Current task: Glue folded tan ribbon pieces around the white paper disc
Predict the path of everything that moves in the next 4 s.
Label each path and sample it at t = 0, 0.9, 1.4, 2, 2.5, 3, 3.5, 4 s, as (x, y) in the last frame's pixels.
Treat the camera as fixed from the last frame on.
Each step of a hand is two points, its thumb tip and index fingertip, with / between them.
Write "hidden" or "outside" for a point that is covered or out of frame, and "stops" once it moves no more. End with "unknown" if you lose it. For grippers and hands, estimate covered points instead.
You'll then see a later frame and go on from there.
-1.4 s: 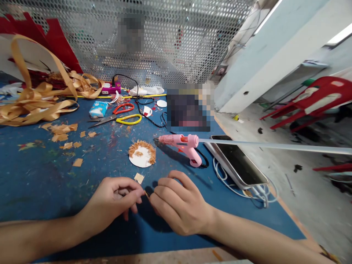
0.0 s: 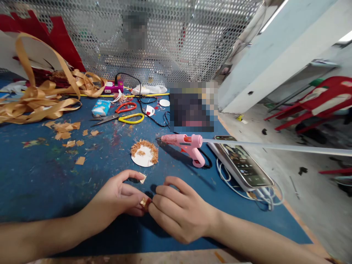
small tan ribbon piece: (144, 203) (143, 201) (144, 195) (145, 191) (147, 199) (146, 202) (146, 199) (145, 202)
left hand: (150, 195)/(142, 180) (148, 190)/(132, 173) (148, 186)/(134, 173) (150, 186)/(144, 167) (141, 196)/(140, 175) (139, 197)/(142, 187) (140, 197)/(141, 186) (137, 199)/(139, 193)
right hand: (156, 210)/(147, 207) (149, 204)/(147, 208) (151, 197)/(150, 203) (150, 191)/(150, 198) (154, 198)/(156, 207) (150, 203)/(152, 207) (150, 197)/(150, 205) (150, 201)/(149, 207)

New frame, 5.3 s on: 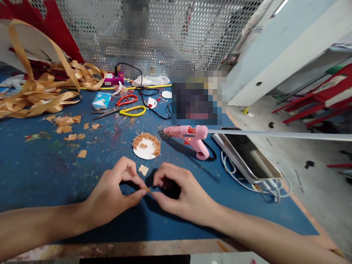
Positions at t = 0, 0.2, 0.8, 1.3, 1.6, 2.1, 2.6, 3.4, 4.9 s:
small tan ribbon piece: (149, 191) (148, 190) (147, 197) (146, 193) (146, 190) (147, 197) (157, 158) (154, 153) hidden
left hand: (144, 189)/(133, 179) (143, 190)/(134, 179) (139, 192)/(138, 197) (147, 221)/(138, 224) (143, 191)/(125, 182) (142, 197)/(133, 192) (130, 158)/(137, 153) (131, 160)/(139, 154) (144, 142)/(145, 142)
right hand: (156, 190)/(158, 190) (153, 190)/(154, 196) (151, 195)/(150, 200) (154, 209)/(162, 218) (153, 188)/(154, 191) (152, 198)/(153, 202) (161, 159)/(159, 162) (160, 151)/(158, 153) (142, 188)/(152, 194)

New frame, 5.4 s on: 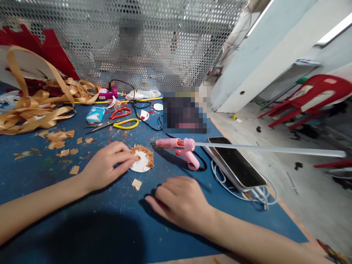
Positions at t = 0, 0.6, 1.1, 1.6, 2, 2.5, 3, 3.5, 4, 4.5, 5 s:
pink hot glue gun: (179, 146) (179, 147) (185, 173) (170, 183) stops
left hand: (132, 162)/(136, 164) (125, 200)/(133, 186) (126, 198)/(134, 187) (126, 198)/(134, 187) (126, 199)/(134, 187) (126, 198)/(133, 187) (127, 199)/(134, 187) (127, 199)/(133, 186) (127, 199)/(133, 187) (126, 199)/(136, 189) (127, 198)/(136, 188)
right hand: (149, 195)/(165, 204) (179, 156)/(185, 155) (173, 172)/(182, 176) (175, 175)/(175, 181) stops

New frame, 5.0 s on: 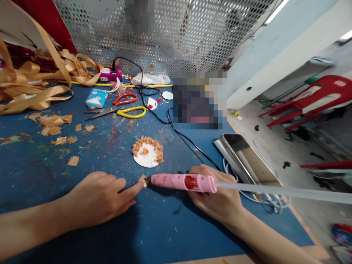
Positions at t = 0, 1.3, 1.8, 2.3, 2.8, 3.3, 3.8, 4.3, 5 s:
pink hot glue gun: (187, 183) (205, 127) (181, 131) stops
left hand: (133, 195)/(143, 184) (129, 198)/(142, 183) (130, 191)/(133, 188) (129, 187)/(137, 179) (131, 186)/(136, 180) (131, 186)/(144, 179) (132, 193)/(149, 182) (136, 186)/(145, 183) (146, 188)/(146, 187)
right hand: (189, 174)/(190, 180) (189, 140)/(207, 151) (180, 141)/(183, 136) (182, 163)/(180, 165) (181, 165)/(179, 167) (181, 166)/(179, 168) (181, 166)/(178, 168) (180, 167)/(178, 168) (178, 170)/(175, 172)

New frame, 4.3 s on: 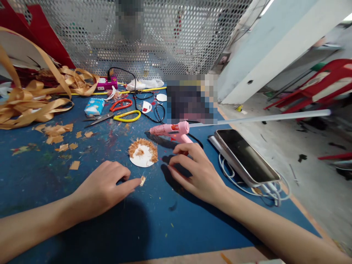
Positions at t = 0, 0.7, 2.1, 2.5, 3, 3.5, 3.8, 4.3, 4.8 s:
small tan ribbon piece: (142, 180) (144, 179) (153, 179) (155, 188) (154, 196) (153, 197) (154, 192) (154, 194) (154, 196)
left hand: (131, 185)/(140, 182) (140, 185)/(141, 186) (147, 176)/(149, 182) (146, 182)/(150, 188) (149, 188)/(148, 196) (149, 189)/(148, 197) (147, 186)/(149, 192) (147, 188)/(148, 195) (147, 189)/(148, 196)
right hand: (172, 165)/(170, 166) (170, 168)/(168, 170) (154, 181)/(155, 185) (157, 188)/(156, 193) (158, 194)/(158, 204) (157, 195)/(158, 204) (157, 190)/(158, 198) (158, 190)/(157, 200) (158, 193)/(156, 202)

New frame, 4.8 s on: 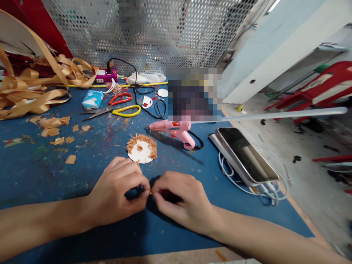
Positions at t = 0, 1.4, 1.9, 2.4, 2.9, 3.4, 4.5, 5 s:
small tan ribbon piece: (151, 193) (151, 193) (149, 196) (150, 189) (151, 188) (152, 183) hidden hidden
left hand: (144, 186)/(146, 192) (144, 186)/(146, 193) (144, 189)/(144, 196) (144, 183)/(146, 190) (145, 184)/(147, 189) (143, 180)/(150, 181) (145, 153)/(147, 157) (147, 155)/(147, 159)
right hand: (156, 190)/(154, 199) (155, 190)/(155, 199) (154, 194)/(151, 200) (162, 188)/(158, 183) (156, 188)/(154, 192) (155, 183)/(154, 187) (153, 195)/(149, 199) (154, 197)/(149, 199)

